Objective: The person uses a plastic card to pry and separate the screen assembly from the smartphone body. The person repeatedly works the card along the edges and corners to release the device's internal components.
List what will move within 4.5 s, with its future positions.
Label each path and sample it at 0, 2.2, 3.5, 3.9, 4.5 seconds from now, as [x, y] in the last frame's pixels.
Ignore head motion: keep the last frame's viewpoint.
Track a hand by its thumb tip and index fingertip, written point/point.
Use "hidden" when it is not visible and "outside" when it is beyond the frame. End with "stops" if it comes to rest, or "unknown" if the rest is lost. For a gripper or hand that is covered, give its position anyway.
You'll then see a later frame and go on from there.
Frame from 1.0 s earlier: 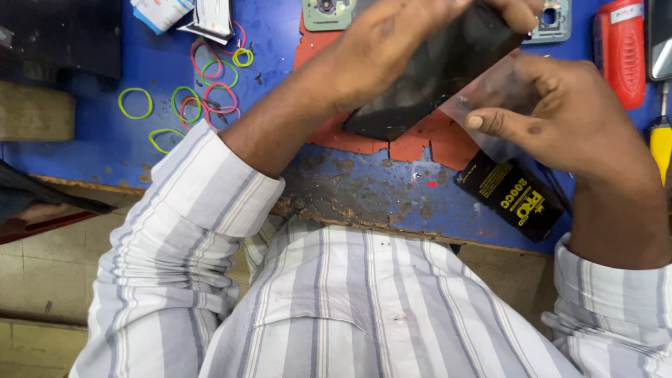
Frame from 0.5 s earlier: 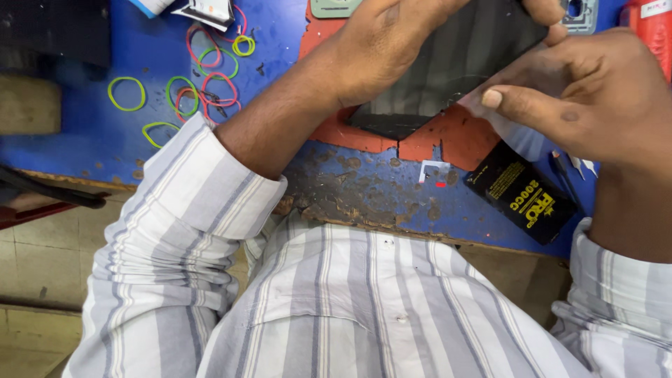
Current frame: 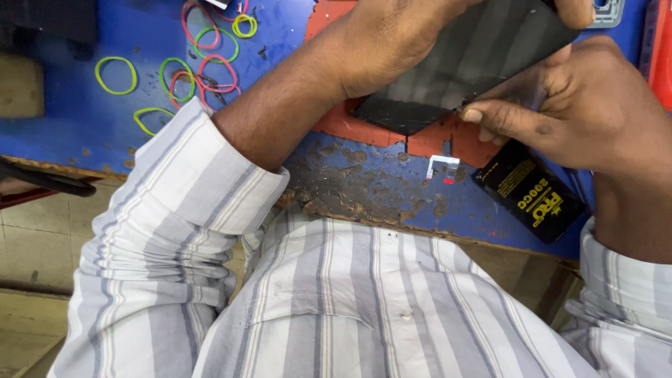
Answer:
smartphone body frame: hidden [468, 66] hidden [420, 34] [522, 62]
black phone screen panel: hidden [470, 62] hidden [422, 34] [524, 68]
clear plastic pry card: [512, 105] [497, 151] [477, 173] [508, 171] [572, 66]
right hand: [479, 115]/[480, 113] [459, 122]/[461, 119] [428, 147]/[430, 140] [466, 145]/[473, 126] [539, 97]/[539, 83]

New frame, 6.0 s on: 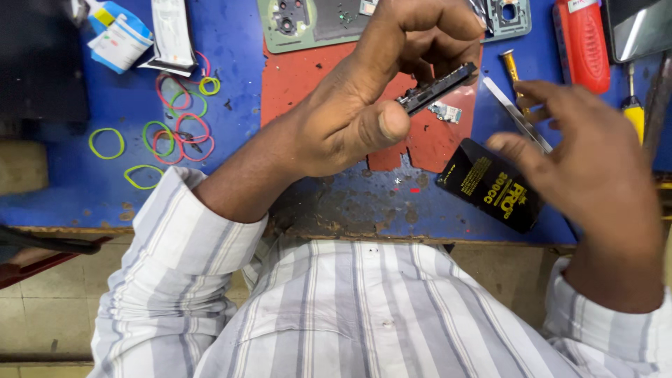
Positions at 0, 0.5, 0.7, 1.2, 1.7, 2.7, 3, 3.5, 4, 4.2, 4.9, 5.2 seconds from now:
smartphone body frame: [436, 87] [430, 84] [437, 94] [442, 110] [446, 138] [450, 135] [405, 59] [373, 52] [371, 50] [378, 42] [370, 43] [360, 55]
black phone screen panel: [440, 92] [434, 89] [440, 100] [449, 118] [457, 149] [458, 150] [405, 65] [376, 53] [374, 52] [383, 43] [373, 44] [363, 55]
clear plastic pry card: [501, 98] [497, 94] [599, 69] [573, 108] [611, 158] [502, 176] [461, 45] outside [433, 47] [431, 52] [416, 68] [408, 81]
left hand: [377, 126]/[450, 28] [373, 114]/[439, 20] [384, 126]/[451, 36] [384, 160]/[462, 50] [408, 203]/[478, 95] [409, 205]/[488, 88] [343, 78]/[403, 30] outside/[339, 1] [330, 55]/[316, 45] [337, 57]/[319, 57] [339, 77]/[334, 19] [333, 67]/[354, 21]
right hand: [493, 139]/[527, 85] [502, 128]/[504, 104] [596, 93]/[591, 83] [573, 85]/[579, 97] [558, 128]/[606, 135] [493, 152]/[501, 130] [436, 56]/[445, 33] [423, 31]/outside [416, 63]/[424, 27] [416, 69]/[423, 35] [396, 92]/[403, 56] [403, 85]/[400, 45]

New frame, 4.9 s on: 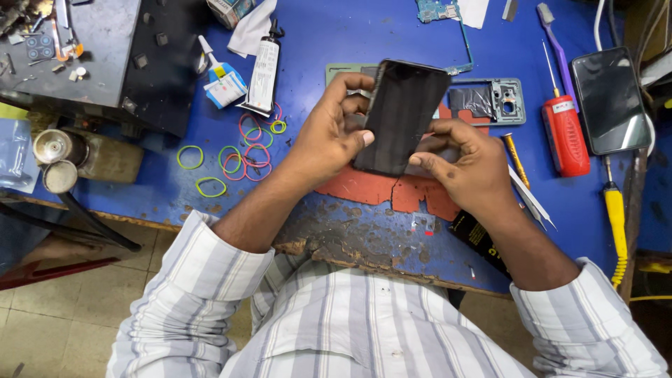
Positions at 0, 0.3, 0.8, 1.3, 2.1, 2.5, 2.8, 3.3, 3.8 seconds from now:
smartphone body frame: [399, 117] [392, 123] [386, 140] [353, 122] [421, 123] [408, 130] [328, 122] [331, 78] [375, 82]
black phone screen panel: [401, 118] [394, 123] [388, 140] [358, 119] [449, 143] [481, 143] [449, 201] [451, 189] [466, 123]
clear plastic pry card: [433, 142] [426, 151] [425, 153] [496, 98] [480, 92] stops
left hand: [370, 139]/[374, 97] [370, 128]/[390, 99] [328, 100]/[393, 89] [332, 102]/[357, 74] [428, 152]/[407, 65] [401, 132]/[396, 72] [295, 100]/[335, 84] [289, 41]/[336, 36] [367, 67]/[391, 45]
right hand: [416, 157]/[423, 131] [423, 152]/[422, 122] [430, 146]/[435, 117] [532, 113]/[559, 79] [434, 193]/[445, 160] [458, 195]/[474, 162] [468, 202]/[469, 218] [477, 194]/[474, 208] [487, 132]/[483, 139]

